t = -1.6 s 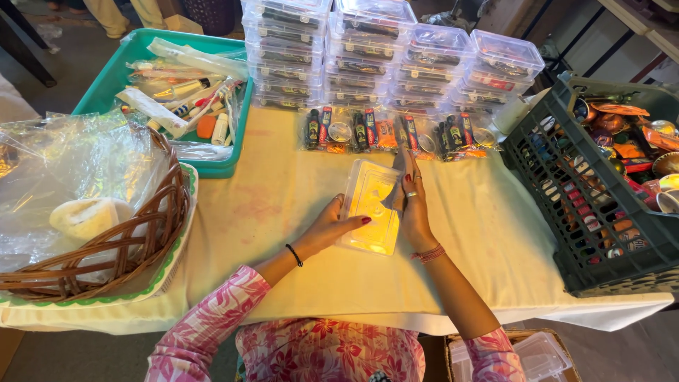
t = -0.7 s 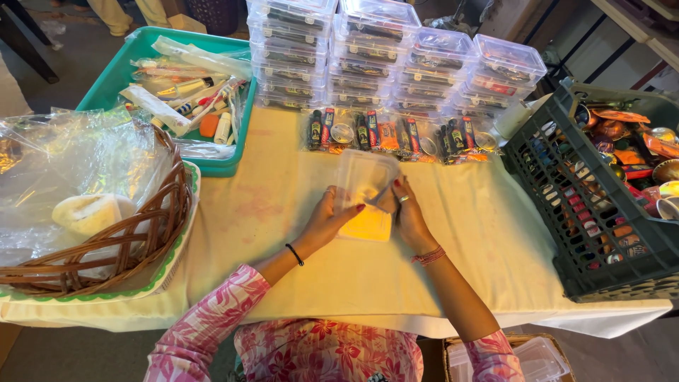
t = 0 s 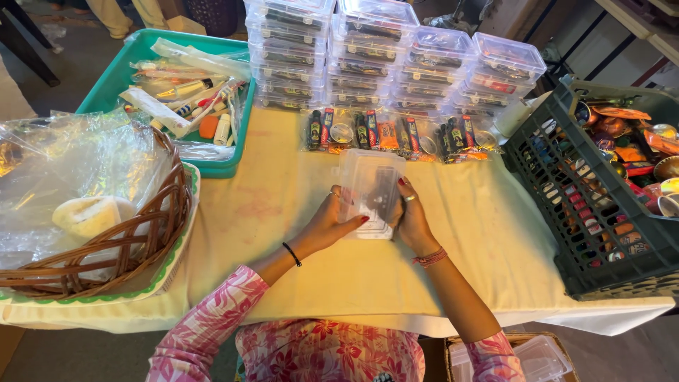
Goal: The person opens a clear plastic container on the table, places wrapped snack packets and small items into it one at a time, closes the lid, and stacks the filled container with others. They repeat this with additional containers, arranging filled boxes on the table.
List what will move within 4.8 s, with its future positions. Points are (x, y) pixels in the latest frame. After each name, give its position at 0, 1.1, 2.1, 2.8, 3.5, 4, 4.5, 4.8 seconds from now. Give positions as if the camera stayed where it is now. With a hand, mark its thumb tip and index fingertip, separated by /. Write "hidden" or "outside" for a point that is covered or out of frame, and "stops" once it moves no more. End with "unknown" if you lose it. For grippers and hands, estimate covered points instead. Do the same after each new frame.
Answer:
clear plastic hinged box: (368, 194) (347, 172) (377, 200) (372, 182) (362, 189) (373, 190) (363, 195) (368, 194)
small brown cloth: (387, 202) (381, 212) (412, 184) (387, 215) (391, 189) (394, 196) (385, 207) (403, 203)
left hand: (365, 220)/(350, 200) (336, 180)/(337, 175) (365, 215)/(373, 212) (358, 208)/(345, 182) (333, 199)/(332, 193) (368, 231)/(357, 200) (333, 182)/(341, 182) (336, 185)/(353, 194)
right hand: (401, 183)/(387, 175) (401, 184)/(366, 178) (437, 172)/(396, 167) (401, 180)/(372, 182) (410, 188)/(386, 172) (415, 175)/(390, 176) (407, 177)/(393, 177) (411, 175)/(409, 177)

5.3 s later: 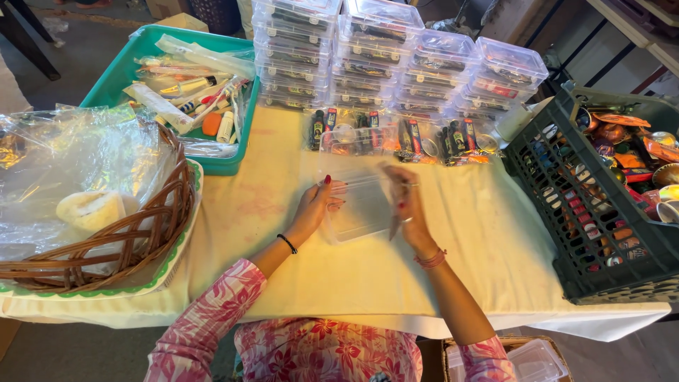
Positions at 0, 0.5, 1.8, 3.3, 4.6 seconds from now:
clear plastic hinged box: (356, 189) (361, 191) (369, 193) stops
small brown cloth: (398, 196) (362, 203) (347, 218) (384, 206) (350, 233)
left hand: (327, 181)/(343, 185) (329, 183)/(344, 188) (338, 187)/(347, 197) stops
right hand: (407, 202)/(402, 166) (349, 239)/(347, 215) (344, 247)/(338, 228) (376, 215)/(390, 210) (349, 257)/(347, 246)

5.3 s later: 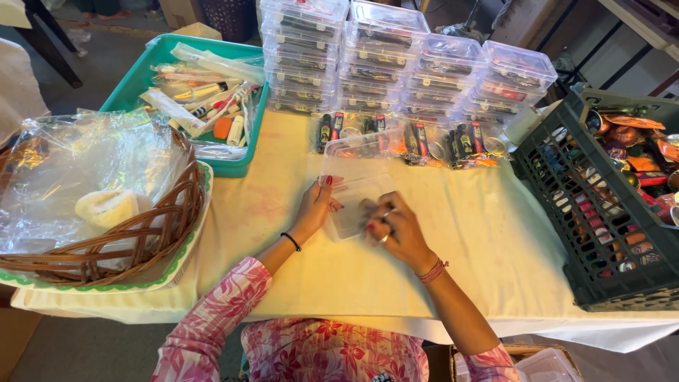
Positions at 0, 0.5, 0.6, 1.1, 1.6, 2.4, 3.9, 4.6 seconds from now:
clear plastic hinged box: (361, 188) (361, 188) (360, 188) (361, 188) (364, 189) (355, 181) (352, 184) (363, 203)
small brown cloth: (373, 215) (384, 233) (384, 234) (375, 234) (404, 198) (401, 206) (397, 227) (401, 219)
left hand: (329, 181)/(340, 181) (331, 183)/(338, 185) (331, 182)/(338, 185) (332, 184)/(339, 186) (333, 184)/(339, 187) (326, 173)/(330, 176) (320, 187)/(331, 175) (327, 198)/(340, 187)
right hand: (367, 226)/(370, 222) (374, 234)/(372, 225) (372, 235)/(370, 225) (365, 237)/(362, 230) (399, 198)/(402, 186) (393, 200)/(399, 201) (387, 209)/(394, 208) (388, 207)/(396, 206)

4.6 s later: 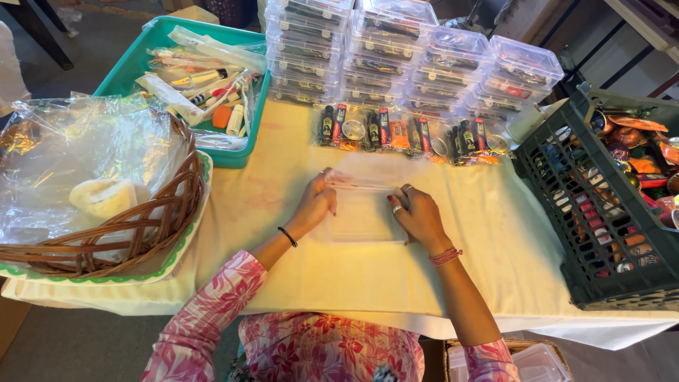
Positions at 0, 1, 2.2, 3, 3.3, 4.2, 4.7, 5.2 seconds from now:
clear plastic hinged box: (366, 195) (355, 181) (381, 199) (378, 199) (376, 201) (373, 194) (372, 193) (383, 207)
small brown cloth: (404, 212) (396, 222) (434, 193) (418, 185) (420, 185) (401, 183) (431, 177) (398, 169)
left hand: (330, 189)/(343, 178) (319, 179)/(331, 167) (345, 178)/(362, 187) (348, 182)/(362, 191) (348, 183)/(361, 190) (338, 176)/(350, 181) (340, 178)/(346, 182) (360, 219)/(364, 189)
right hand: (392, 200)/(400, 199) (388, 203)/(395, 203) (454, 168)/(440, 174) (426, 176)/(430, 169) (431, 173)/(436, 167) (405, 184)/(400, 183) (440, 175)/(441, 165) (395, 198)/(391, 170)

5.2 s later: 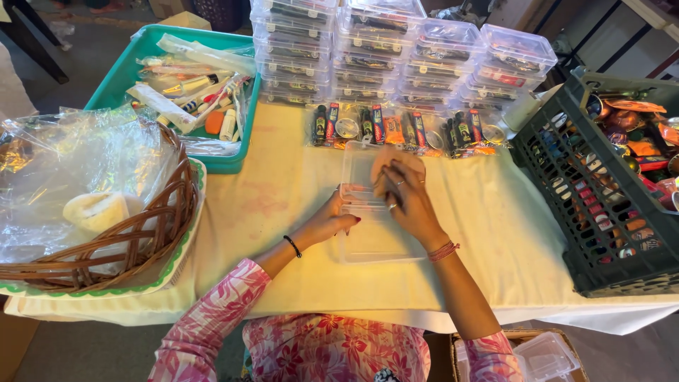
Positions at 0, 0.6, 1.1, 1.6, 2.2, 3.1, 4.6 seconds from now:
clear plastic hinged box: (380, 206) (376, 210) (371, 198) (372, 205) (370, 193) (364, 187) (354, 182)
small brown cloth: (393, 168) (352, 172) (346, 209) (349, 238) (345, 223) (360, 222) (342, 220)
left hand: (357, 220)/(360, 189) (354, 218)/(359, 207) (339, 187)/(350, 187) (338, 184)/(346, 186) (339, 183)/(348, 186) (336, 181)/(340, 181) (323, 174)/(329, 172)
right hand: (391, 197)/(386, 169) (362, 193)/(348, 177) (354, 213)/(344, 207) (358, 242)/(336, 236) (349, 230)/(337, 221) (357, 213)/(364, 208) (339, 224)/(343, 222)

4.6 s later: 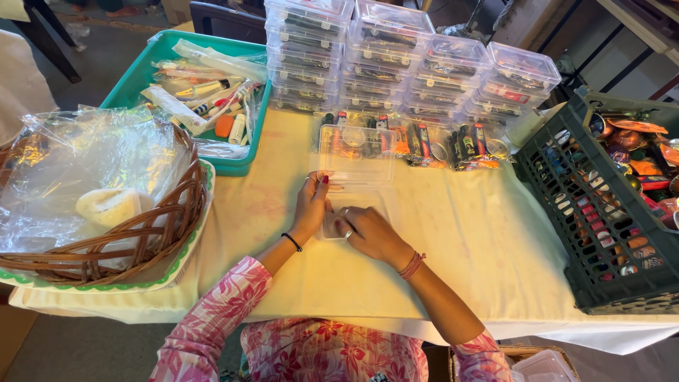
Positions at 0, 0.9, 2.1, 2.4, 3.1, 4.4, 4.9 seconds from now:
clear plastic hinged box: (356, 187) (366, 182) (335, 180) (335, 179) (336, 181) (339, 180) (350, 199)
small brown cloth: (344, 224) (411, 200) (357, 188) (374, 181) (373, 189) (384, 183) (397, 186)
left hand: (326, 178)/(331, 177) (322, 173)/(351, 178) (323, 174)/(336, 171) (328, 173)/(336, 161) (322, 173)/(337, 163) (321, 170)/(340, 166) (345, 195)/(353, 190)
right hand: (341, 227)/(345, 226) (437, 198)/(419, 198) (342, 214)/(337, 189) (364, 190)/(370, 158) (348, 207)/(357, 169) (351, 201)/(353, 166) (356, 207)/(356, 174)

